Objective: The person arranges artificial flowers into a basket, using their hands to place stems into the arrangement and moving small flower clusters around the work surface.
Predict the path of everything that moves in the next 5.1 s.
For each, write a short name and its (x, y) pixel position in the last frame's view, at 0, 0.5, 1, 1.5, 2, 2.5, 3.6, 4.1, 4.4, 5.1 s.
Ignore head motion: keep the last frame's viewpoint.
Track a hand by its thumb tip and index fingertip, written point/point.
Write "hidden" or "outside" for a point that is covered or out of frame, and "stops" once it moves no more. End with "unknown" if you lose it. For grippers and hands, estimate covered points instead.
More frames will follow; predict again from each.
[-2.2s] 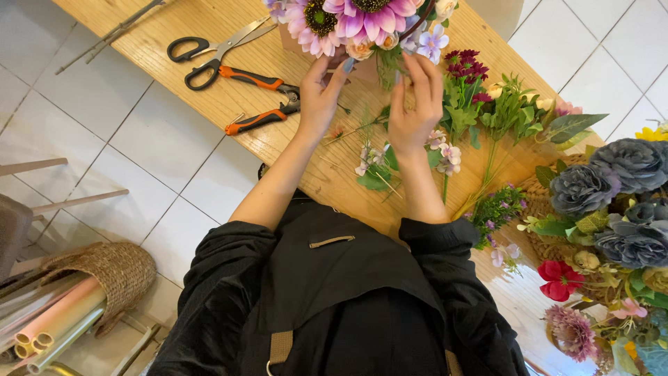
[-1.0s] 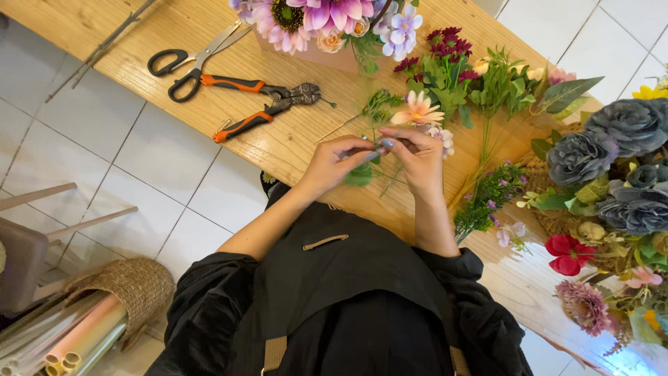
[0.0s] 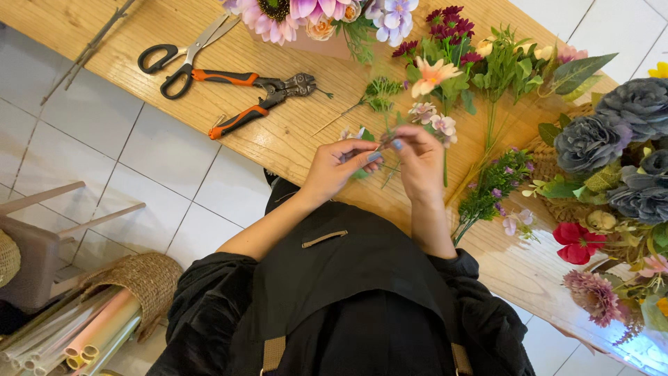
peach daisy stem: (431, 79) (395, 75) (363, 81) (357, 89) (505, 84) (499, 98) (458, 75) (503, 13) (452, 48) outside
wispy green fern sprig: (394, 117) (376, 111) (372, 110) (353, 117) (298, 68) (327, 72) stops
left hand: (374, 156)/(380, 145) (371, 131)/(372, 120) (377, 135)/(376, 128) (375, 135)/(370, 140) (294, 87)/(297, 71) (391, 161)/(400, 149) (378, 146)/(384, 143) (368, 121)/(369, 97) (373, 105)/(376, 80) (368, 99)/(368, 81)
right hand: (393, 139)/(395, 132) (380, 151)/(381, 146) (384, 154)/(383, 149) (387, 160)/(386, 155) (439, 144)/(436, 137) (420, 141)/(420, 137) (398, 130)/(401, 120) (422, 93)/(431, 82) (405, 101)/(412, 93) (484, 4)/(490, 3)

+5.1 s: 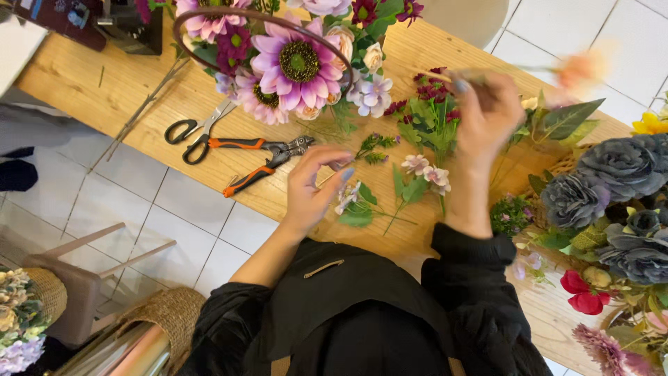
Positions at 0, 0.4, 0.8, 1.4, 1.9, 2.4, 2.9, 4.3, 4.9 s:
peach daisy stem: (574, 73) (445, 71) (420, 80) (436, 114) (446, 116) (398, 114) (399, 96) (391, 64) (400, 64)
left hand: (351, 171)/(350, 155) (355, 168)/(360, 159) (360, 165)/(365, 156) (383, 133)/(371, 87) (370, 141)/(370, 117) (371, 140)/(371, 117) (372, 141)/(370, 114) (372, 142)/(365, 109) (377, 132)/(373, 104)
right hand: (453, 80)/(456, 81) (392, 71)/(386, 66) (386, 76)/(381, 69) (386, 80)/(385, 73) (389, 87)/(386, 74) (374, 84)/(375, 83) (378, 77)/(383, 81) (380, 86)/(383, 64) (378, 80)/(384, 57)

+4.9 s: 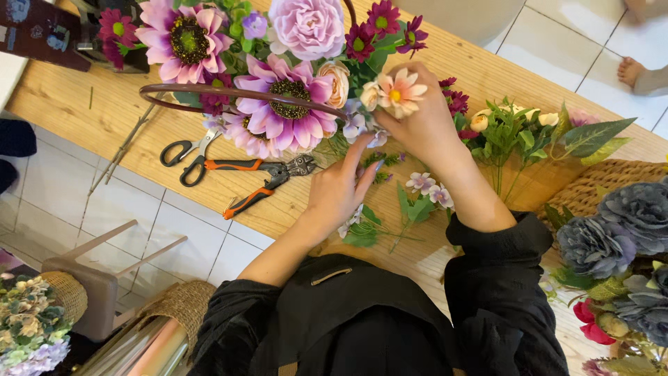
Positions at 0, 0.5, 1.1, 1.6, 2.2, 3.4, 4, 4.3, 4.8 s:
peach daisy stem: (398, 94) (385, 95) (377, 91) (370, 85) (372, 96) (381, 115) (382, 107) (385, 105) (381, 112)
left hand: (374, 164)/(369, 137) (372, 163)/(365, 132) (371, 163)/(363, 134) (368, 164)/(363, 134) (368, 164)/(360, 133) (359, 177)/(346, 145) (351, 181)/(344, 156) (354, 174)/(340, 142) (349, 178)/(339, 145)
right hand: (374, 111)/(379, 86) (377, 104)/(386, 103) (377, 102)/(388, 105) (375, 100)/(379, 101) (377, 107)/(371, 112) (390, 112)/(385, 99) (372, 119)/(376, 107) (359, 119)/(371, 104) (353, 134)/(351, 122)

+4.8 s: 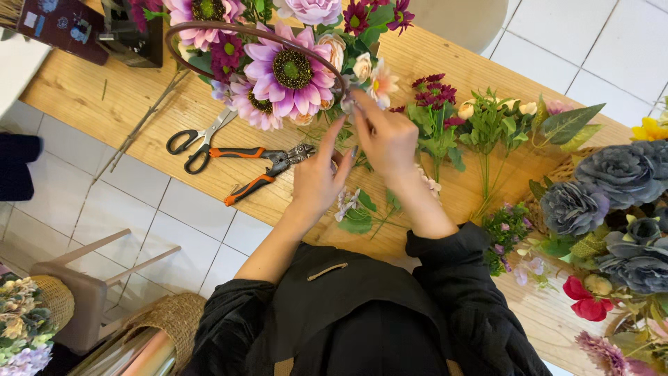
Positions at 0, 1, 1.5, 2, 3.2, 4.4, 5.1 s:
peach daisy stem: (381, 85) (383, 82) (373, 85) (373, 88) (373, 90) (367, 89) (381, 83)
left hand: (351, 152)/(343, 119) (337, 157)/(335, 142) (327, 132)/(317, 127) (323, 125)/(312, 113) (324, 131)/(312, 114) (325, 133)/(313, 118) (318, 133)/(309, 119)
right hand: (356, 107)/(355, 94) (379, 89)/(379, 82) (395, 81)/(387, 89) (381, 78)/(382, 80) (386, 75)/(374, 77) (379, 72)/(373, 64) (398, 74)/(390, 63)

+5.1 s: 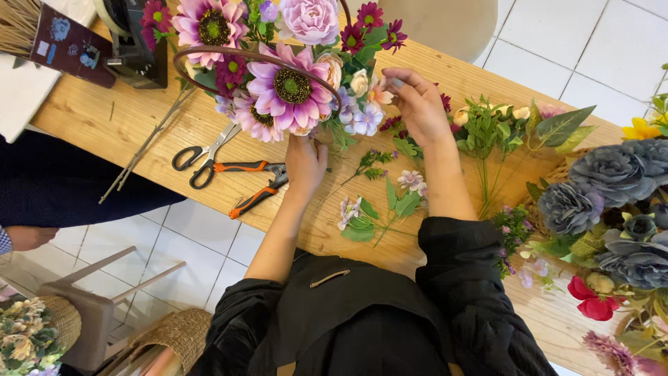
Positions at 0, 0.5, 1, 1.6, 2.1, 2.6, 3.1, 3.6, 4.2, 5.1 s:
peach daisy stem: (378, 94) (374, 93) (380, 76) (384, 81) (376, 97) (378, 92) stops
left hand: (319, 144)/(309, 131) (318, 144)/(308, 131) (318, 145)/(306, 131) (316, 146)/(308, 132) (318, 146)/(308, 134) (317, 149)/(304, 126) (323, 165)/(320, 169) (312, 183)/(309, 180) (322, 197)/(317, 196) (323, 190)/(321, 187)
right hand: (393, 85)/(385, 75) (369, 92)/(369, 94) (369, 89)/(370, 78) (369, 88)/(371, 77) (377, 102)/(382, 73) (403, 101)/(401, 91) (468, 188)/(467, 182) (474, 185)/(502, 177) (456, 190)/(458, 191) (386, 237)/(384, 230)

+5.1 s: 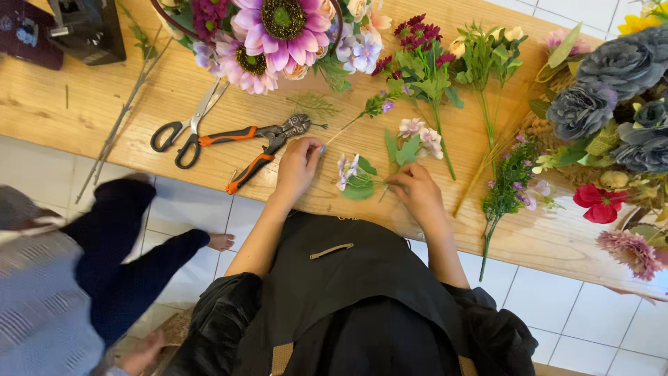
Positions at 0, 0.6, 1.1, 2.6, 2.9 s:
lavender blossom cluster with round green leaves: (355, 175) (425, 157) (412, 142) (387, 137) (384, 117)
small green sprig with purple buds: (375, 107) (364, 118) (364, 118) hidden hidden
left hand: (322, 149)/(319, 146) (321, 154)/(324, 149) (350, 159)/(354, 157) (356, 152)/(362, 150) (355, 154)/(362, 150)
right hand: (392, 187)/(389, 181) (393, 176)/(403, 167) (365, 157)/(369, 152) (360, 151)/(373, 138) (397, 152)/(400, 141)

